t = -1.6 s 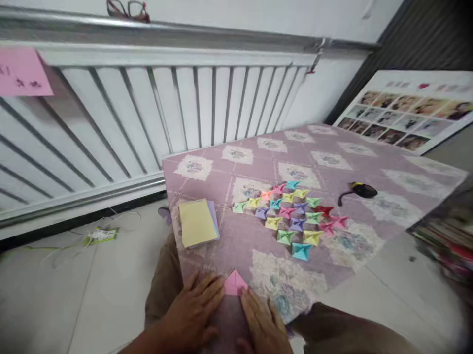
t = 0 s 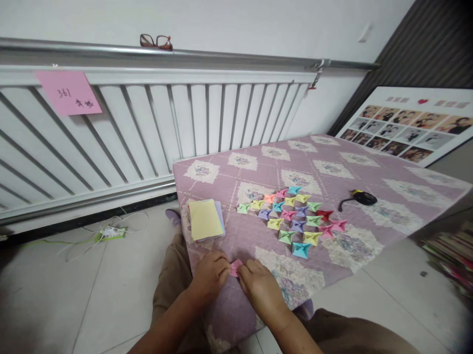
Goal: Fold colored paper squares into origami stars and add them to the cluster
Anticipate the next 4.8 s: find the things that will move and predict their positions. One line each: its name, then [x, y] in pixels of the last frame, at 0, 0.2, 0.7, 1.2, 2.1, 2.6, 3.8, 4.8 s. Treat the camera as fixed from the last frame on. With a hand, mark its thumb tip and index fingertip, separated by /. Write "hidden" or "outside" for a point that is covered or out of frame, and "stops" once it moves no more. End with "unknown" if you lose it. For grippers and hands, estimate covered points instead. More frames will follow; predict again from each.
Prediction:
pink origami paper: [236, 268] [233, 262] [240, 268] [241, 276] [248, 283] [243, 289] [242, 284] [243, 289]
left hand: [227, 268]/[231, 273] [225, 263]/[231, 254] [232, 279]/[241, 272] [232, 282]/[235, 289] [238, 279]/[236, 281] [233, 283]/[237, 266] [248, 335]/[249, 298] [234, 284]/[235, 286]
right hand: [240, 272]/[239, 275] [244, 264]/[243, 271] [247, 267]/[248, 274] [259, 283]/[248, 286] [253, 277]/[253, 276] [249, 280]/[251, 290] [249, 281]/[244, 275] [253, 288]/[252, 290]

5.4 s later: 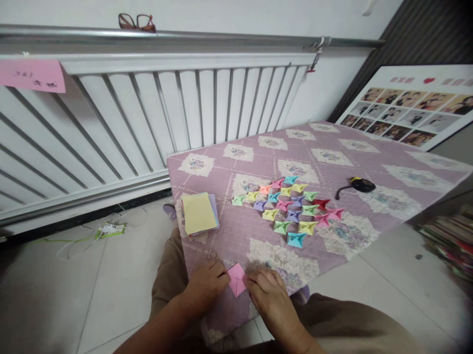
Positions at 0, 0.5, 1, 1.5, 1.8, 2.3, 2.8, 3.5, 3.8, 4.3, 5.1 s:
left hand: [224, 279]/[224, 282] [228, 281]/[231, 279] [227, 290]/[232, 282] [227, 290]/[232, 280] [227, 284]/[228, 283] [231, 283]/[224, 282] [230, 280]/[228, 280] [230, 275]/[230, 276] [231, 275]/[231, 279] [232, 286]/[231, 284] [228, 278]/[229, 281]
right hand: [250, 284]/[242, 281] [255, 289]/[243, 282] [239, 300]/[234, 286] [242, 299]/[236, 289] [242, 300]/[236, 288] [243, 299]/[235, 281] [247, 284]/[239, 280] [248, 276]/[246, 278] [247, 274]/[246, 279] [245, 295]/[239, 284] [248, 282]/[247, 284]

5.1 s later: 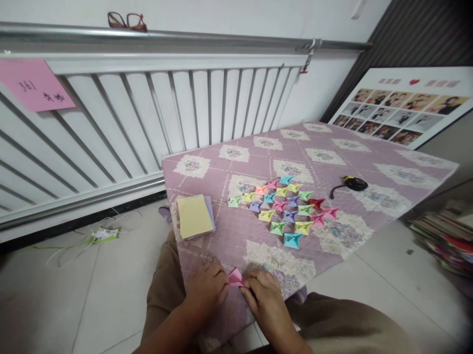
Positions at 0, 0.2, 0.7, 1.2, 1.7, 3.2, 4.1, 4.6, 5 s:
pink origami paper: [236, 278] [235, 279] [235, 278] [235, 279] [236, 276] [235, 277] [238, 284] [236, 290] [238, 294]
left hand: [225, 283]/[225, 285] [225, 280]/[224, 284] [225, 276]/[222, 281] [223, 275]/[222, 277] [230, 290]/[232, 286] [228, 273]/[233, 273] [229, 288]/[237, 292] [233, 307]/[237, 305] [235, 297]/[232, 301]
right hand: [244, 286]/[244, 288] [244, 282]/[246, 287] [245, 278]/[249, 288] [245, 278]/[248, 283] [245, 300]/[230, 286] [239, 271]/[238, 278] [250, 284]/[239, 282] [243, 296]/[242, 303] [241, 290]/[249, 304]

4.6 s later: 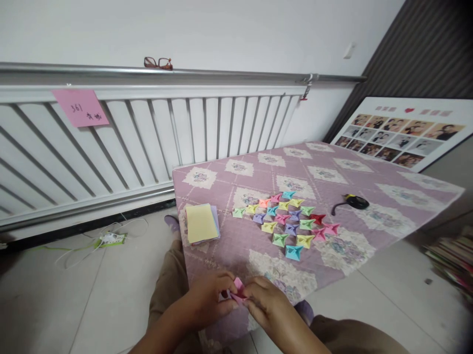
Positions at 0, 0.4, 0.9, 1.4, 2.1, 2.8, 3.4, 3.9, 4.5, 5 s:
pink origami paper: [238, 291] [240, 294] [241, 297] [242, 291] [244, 289] [248, 285] [246, 284] [244, 287] stops
left hand: [235, 306]/[239, 303] [237, 296]/[234, 300] [237, 294]/[239, 277] [247, 302]/[246, 305] [243, 305]/[247, 301] [244, 296]/[244, 299] [241, 290]/[240, 299] [240, 295]/[237, 301] [240, 298]/[244, 302] [240, 299]/[242, 304]
right hand: [245, 298]/[244, 304] [243, 290]/[250, 305] [241, 290]/[240, 288] [247, 285]/[249, 285] [242, 303]/[235, 298] [243, 290]/[239, 290] [241, 283]/[240, 279] [243, 287]/[246, 271] [240, 294]/[236, 291] [239, 292]/[235, 292]

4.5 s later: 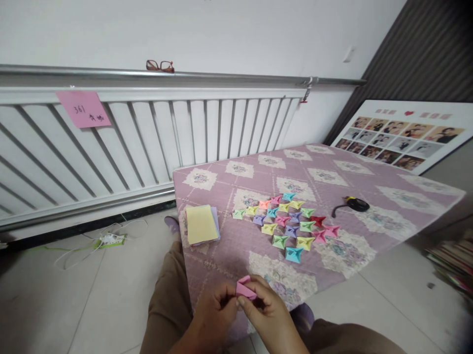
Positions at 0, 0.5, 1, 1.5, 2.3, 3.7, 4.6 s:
pink origami paper: [245, 288] [242, 287] [242, 293] [242, 298] [242, 301] [237, 285] [236, 286]
left hand: [240, 299]/[243, 303] [239, 301]/[242, 306] [243, 306]/[243, 309] [244, 304]/[243, 312] [237, 293]/[236, 302] [229, 280]/[231, 280] [231, 280]/[230, 284]
right hand: [240, 296]/[235, 293] [239, 294]/[235, 294] [240, 291]/[245, 304] [246, 287]/[248, 295] [243, 288]/[244, 300] [244, 286]/[239, 283] [243, 285]/[240, 286]

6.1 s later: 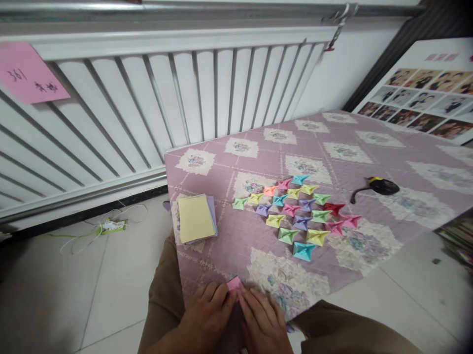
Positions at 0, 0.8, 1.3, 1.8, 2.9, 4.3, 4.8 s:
left hand: [230, 312]/[235, 292] [229, 293]/[229, 295] [231, 289]/[230, 282] [233, 293]/[232, 291] [231, 287]/[230, 293] [228, 281]/[224, 287] [236, 294]/[237, 291]
right hand: [251, 315]/[237, 297] [244, 294]/[240, 296] [245, 289]/[242, 285] [245, 290]/[243, 295] [243, 293]/[237, 292] [240, 281]/[246, 291] [249, 300]/[238, 286]

